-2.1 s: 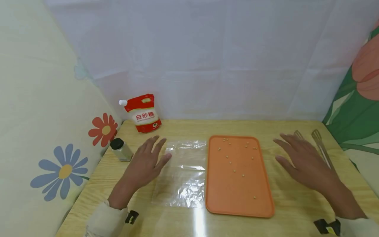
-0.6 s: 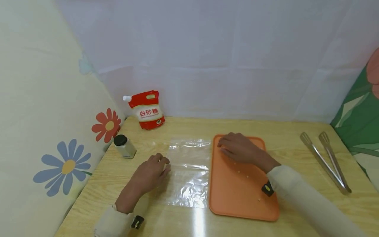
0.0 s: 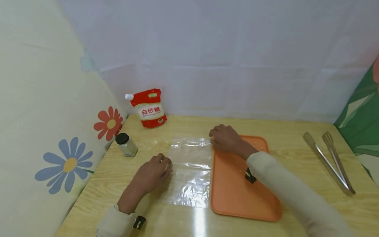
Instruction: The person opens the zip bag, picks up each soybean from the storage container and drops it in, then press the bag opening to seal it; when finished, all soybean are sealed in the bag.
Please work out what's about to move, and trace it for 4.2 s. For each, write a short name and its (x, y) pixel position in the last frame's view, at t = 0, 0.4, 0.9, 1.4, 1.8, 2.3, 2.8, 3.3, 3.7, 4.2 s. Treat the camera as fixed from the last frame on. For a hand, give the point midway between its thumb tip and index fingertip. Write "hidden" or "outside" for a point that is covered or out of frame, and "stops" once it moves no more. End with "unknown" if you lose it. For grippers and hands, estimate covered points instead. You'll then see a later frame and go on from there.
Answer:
left hand: (159, 166) (159, 166) (159, 167) (158, 167) (158, 167) (158, 165) (157, 151) (160, 146) (162, 148) (159, 146)
right hand: (198, 138) (196, 139) (197, 139) (198, 141) (197, 140) (197, 137) (194, 136) (190, 138) stops

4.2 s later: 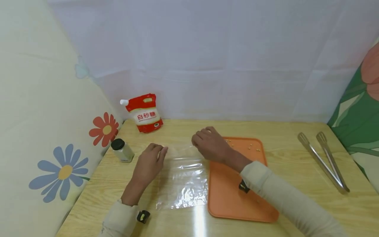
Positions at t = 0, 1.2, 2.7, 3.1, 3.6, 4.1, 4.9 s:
right hand: (184, 142) (186, 148) (188, 153) (188, 151) (203, 145) (236, 158) (244, 189)

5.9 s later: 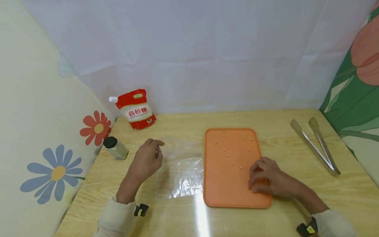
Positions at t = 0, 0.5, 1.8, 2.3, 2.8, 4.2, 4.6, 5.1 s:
small pale soybean: (252, 189) (252, 189) (249, 187) (237, 174) (213, 159) (175, 143) (173, 144) hidden
right hand: (238, 188) (238, 187) (236, 185) (224, 173) (201, 159) (164, 144) stops

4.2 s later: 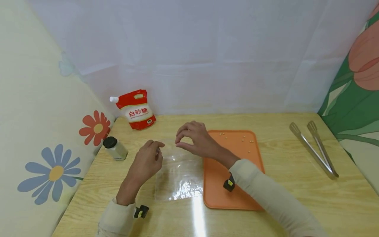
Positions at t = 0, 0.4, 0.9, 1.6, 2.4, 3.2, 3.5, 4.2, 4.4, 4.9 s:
small pale soybean: (241, 169) (241, 169) (241, 169) (241, 169) (241, 169) (241, 169) (240, 170) (239, 170) (239, 170) (231, 160)
right hand: (165, 145) (163, 146) (164, 145) (197, 133) (223, 161) (227, 168) (226, 169) (226, 168) (226, 168) (219, 160)

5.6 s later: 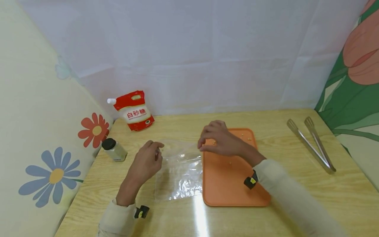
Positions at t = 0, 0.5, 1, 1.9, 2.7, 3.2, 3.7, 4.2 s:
small pale soybean: (199, 149) (186, 147) (180, 146) hidden hidden hidden hidden hidden
right hand: (188, 149) (175, 146) (169, 146) (169, 143) (203, 144) (215, 161) (217, 162) (218, 163)

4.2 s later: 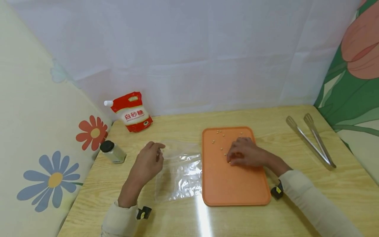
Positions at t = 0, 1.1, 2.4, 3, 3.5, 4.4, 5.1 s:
small pale soybean: (229, 163) (229, 162) (189, 145) hidden hidden hidden hidden
right hand: (217, 162) (217, 162) (178, 145) (169, 142) (187, 138) (213, 151) (210, 155)

